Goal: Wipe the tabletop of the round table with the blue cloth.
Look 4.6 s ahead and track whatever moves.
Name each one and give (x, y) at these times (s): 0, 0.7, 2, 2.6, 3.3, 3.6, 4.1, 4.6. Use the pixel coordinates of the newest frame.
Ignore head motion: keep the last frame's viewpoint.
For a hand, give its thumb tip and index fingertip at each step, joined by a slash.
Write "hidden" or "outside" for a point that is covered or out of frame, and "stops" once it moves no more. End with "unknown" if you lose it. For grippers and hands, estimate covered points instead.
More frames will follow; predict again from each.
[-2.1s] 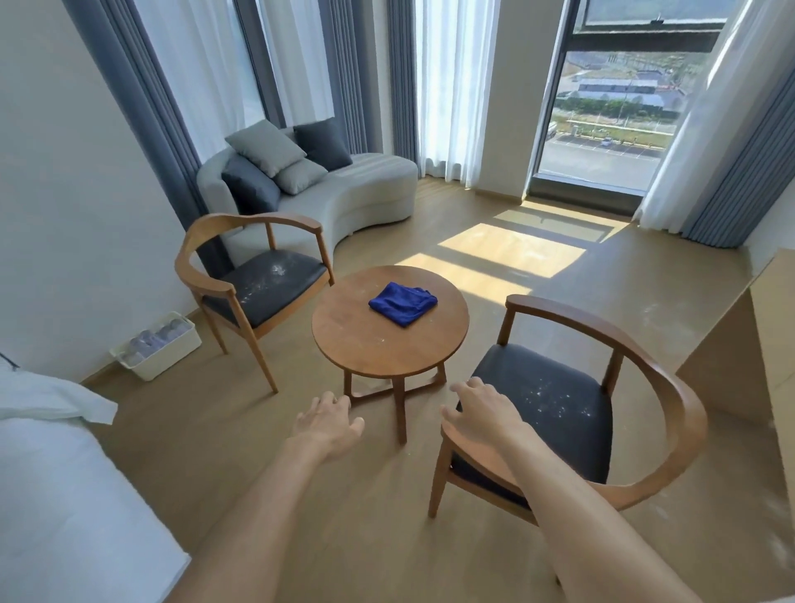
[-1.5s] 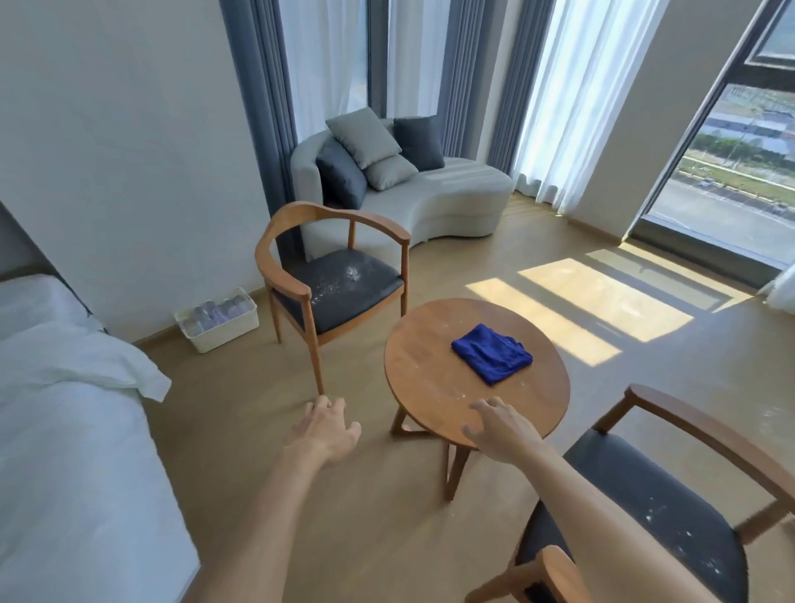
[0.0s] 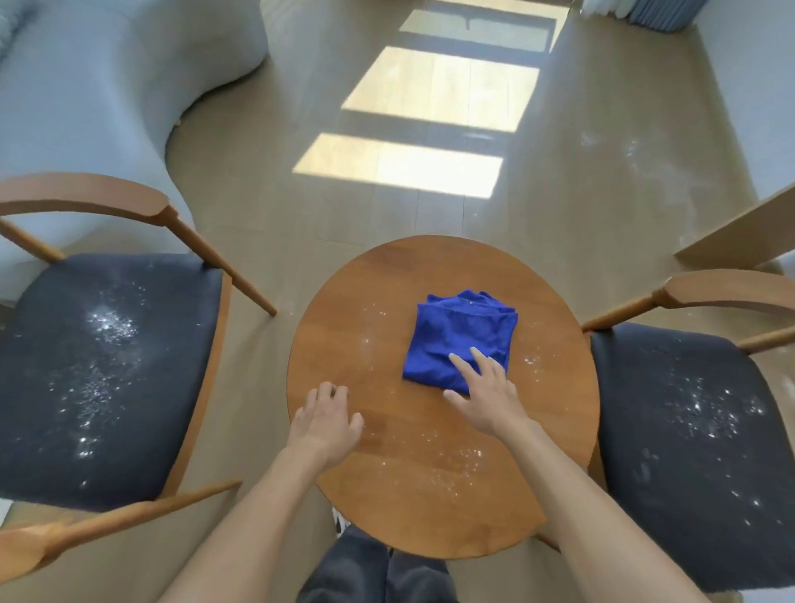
blue cloth: (461, 339) (461, 339) (466, 333) (456, 316) (446, 359) (465, 372) (383, 330) (446, 361)
left hand: (356, 405)/(348, 388) (364, 367)/(359, 352) (433, 320)/(411, 295) (401, 322)/(416, 305) (320, 350)/(310, 332) (307, 360)/(301, 341) (328, 384)/(325, 351) (328, 379)/(333, 346)
right hand: (446, 387)/(453, 351) (487, 357)/(500, 335) (504, 349)/(515, 336) (497, 342)/(497, 327) (435, 383)/(419, 356) (440, 368)/(458, 345) (354, 340)/(361, 312) (429, 377)/(422, 353)

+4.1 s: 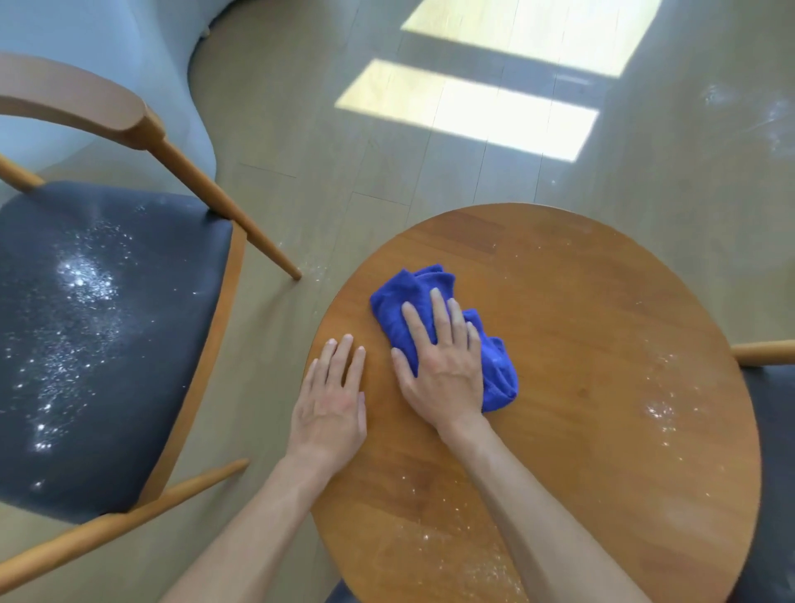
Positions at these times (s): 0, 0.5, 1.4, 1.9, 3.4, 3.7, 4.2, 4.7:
blue cloth: (443, 338) (530, 395) (444, 416) (578, 464) (735, 460) (714, 534) (656, 534) (395, 567)
left hand: (357, 404)/(356, 356) (358, 400)/(369, 351) (335, 396)/(368, 350) (408, 418)/(429, 377) (492, 460)/(482, 403) (491, 460)/(481, 403) (422, 466)/(437, 425) (349, 466)/(365, 420)
right hand: (401, 348)/(414, 307) (504, 416)/(497, 380) (412, 434)/(421, 395) (556, 488)/(555, 451) (707, 464)/(714, 425) (673, 524)/(687, 492) (625, 525)/(639, 491) (365, 594)/(363, 561)

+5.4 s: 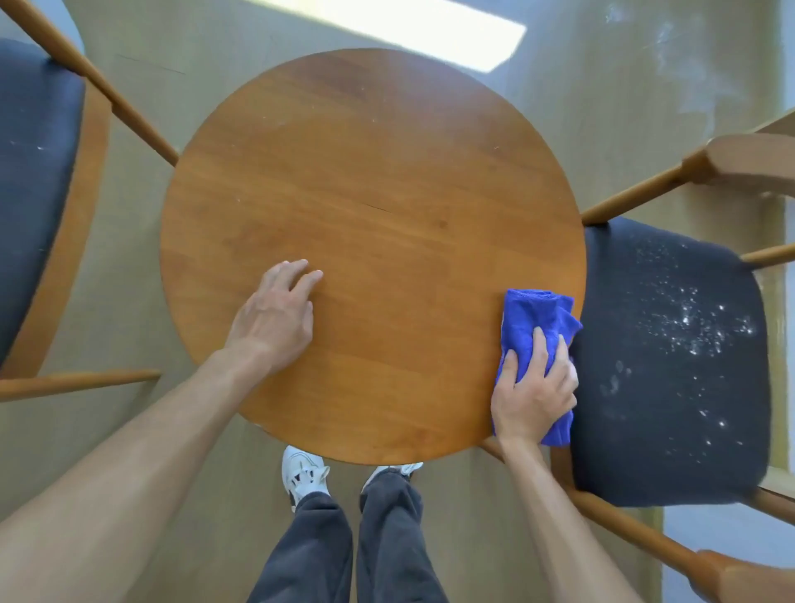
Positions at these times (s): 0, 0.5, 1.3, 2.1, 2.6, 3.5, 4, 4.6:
blue cloth: (539, 363) (454, 292) (320, 257) (280, 372) (425, 398) (444, 360) (571, 250) (458, 116)
left hand: (307, 295)/(315, 263) (374, 422)/(360, 362) (378, 425)/(361, 359) (215, 299)/(247, 268) (265, 308)/(250, 267) (348, 321)/(341, 272) (463, 287)/(441, 228) (460, 298)/(441, 235)
right hand: (511, 352)/(535, 332) (422, 291)/(439, 260) (315, 289)/(292, 260) (253, 399)/(239, 367) (414, 421)/(399, 396) (429, 385)/(423, 355) (547, 256)/(558, 229) (427, 118)/(437, 95)

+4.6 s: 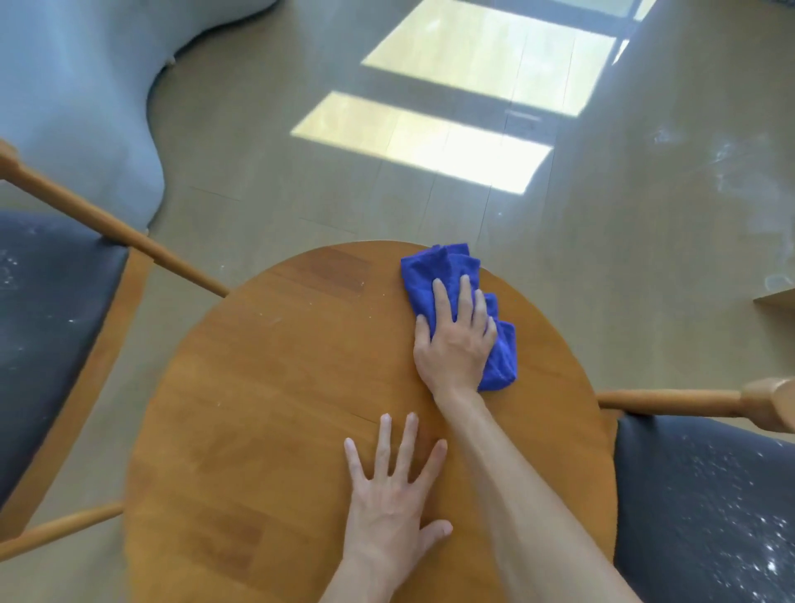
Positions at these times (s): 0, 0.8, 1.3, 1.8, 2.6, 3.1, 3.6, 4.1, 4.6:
blue cloth: (458, 315) (503, 343) (249, 339) (299, 307) (389, 419) (336, 502) (378, 589) (353, 576) (256, 539)
left hand: (447, 537)/(433, 446) (358, 475)/(338, 405) (332, 504)/(325, 446) (362, 544)/(360, 478) (270, 486)/(269, 438) (216, 525)/(216, 477) outside/(341, 527) outside (281, 570)/(291, 512)
right hand: (424, 318)/(438, 290) (474, 337)/(497, 310) (225, 368)/(221, 330) (290, 338)/(280, 308) (353, 422)/(375, 387) (327, 545)/(315, 504) outside/(418, 556) outside/(394, 557) outside/(460, 580)

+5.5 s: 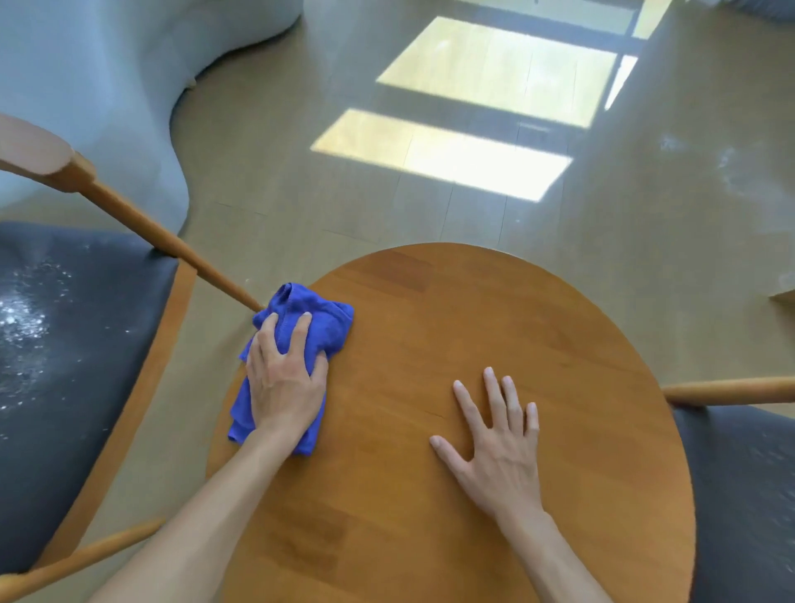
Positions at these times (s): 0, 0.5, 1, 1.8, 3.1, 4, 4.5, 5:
blue cloth: (291, 364) (508, 318) (453, 280) (389, 315) (394, 426) (556, 477) (595, 494) (227, 536)
left hand: (320, 351)/(304, 319) (528, 343)/(544, 313) (484, 282)/(481, 248) (414, 323)/(414, 292) (413, 455)/(415, 404) (599, 510)/(590, 460) (604, 538)/(621, 500) (251, 536)/(229, 492)
right hand: (437, 436)/(459, 387) (436, 443)/(459, 388) (530, 458)/(562, 415) (528, 493)/(556, 455) (566, 561)/(605, 509) outside/(597, 572) outside/(598, 579) outside/(598, 551)

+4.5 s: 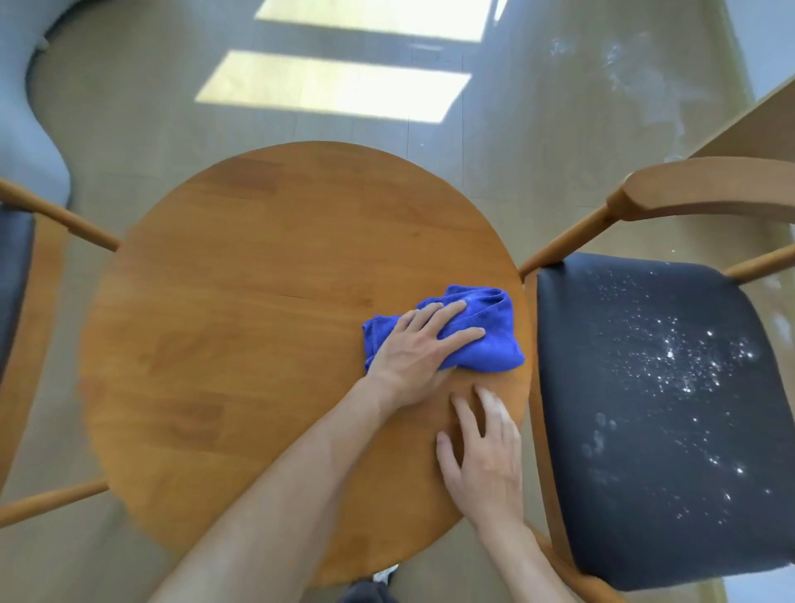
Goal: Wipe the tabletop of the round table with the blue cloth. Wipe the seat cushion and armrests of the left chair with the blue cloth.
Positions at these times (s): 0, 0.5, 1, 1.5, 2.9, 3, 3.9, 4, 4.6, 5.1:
blue cloth: (445, 332) (108, 430) (374, 427) (467, 424) (464, 433) (447, 433) (216, 452) (137, 408) hidden hidden
left hand: (451, 362)/(469, 333) (134, 428)/(102, 393) (415, 445)/(400, 396) (269, 433)/(277, 382) (164, 402)/(151, 366) (174, 409)/(159, 371) (169, 435)/(166, 423) (44, 423)/(33, 410) unknown
right hand: (446, 433)/(458, 402) (426, 418)/(457, 381) (482, 408)/(486, 370) (419, 415)/(474, 381) (443, 428)/(453, 398) (424, 427)/(437, 396) (287, 456)/(280, 442) (249, 409)/(223, 391) unknown

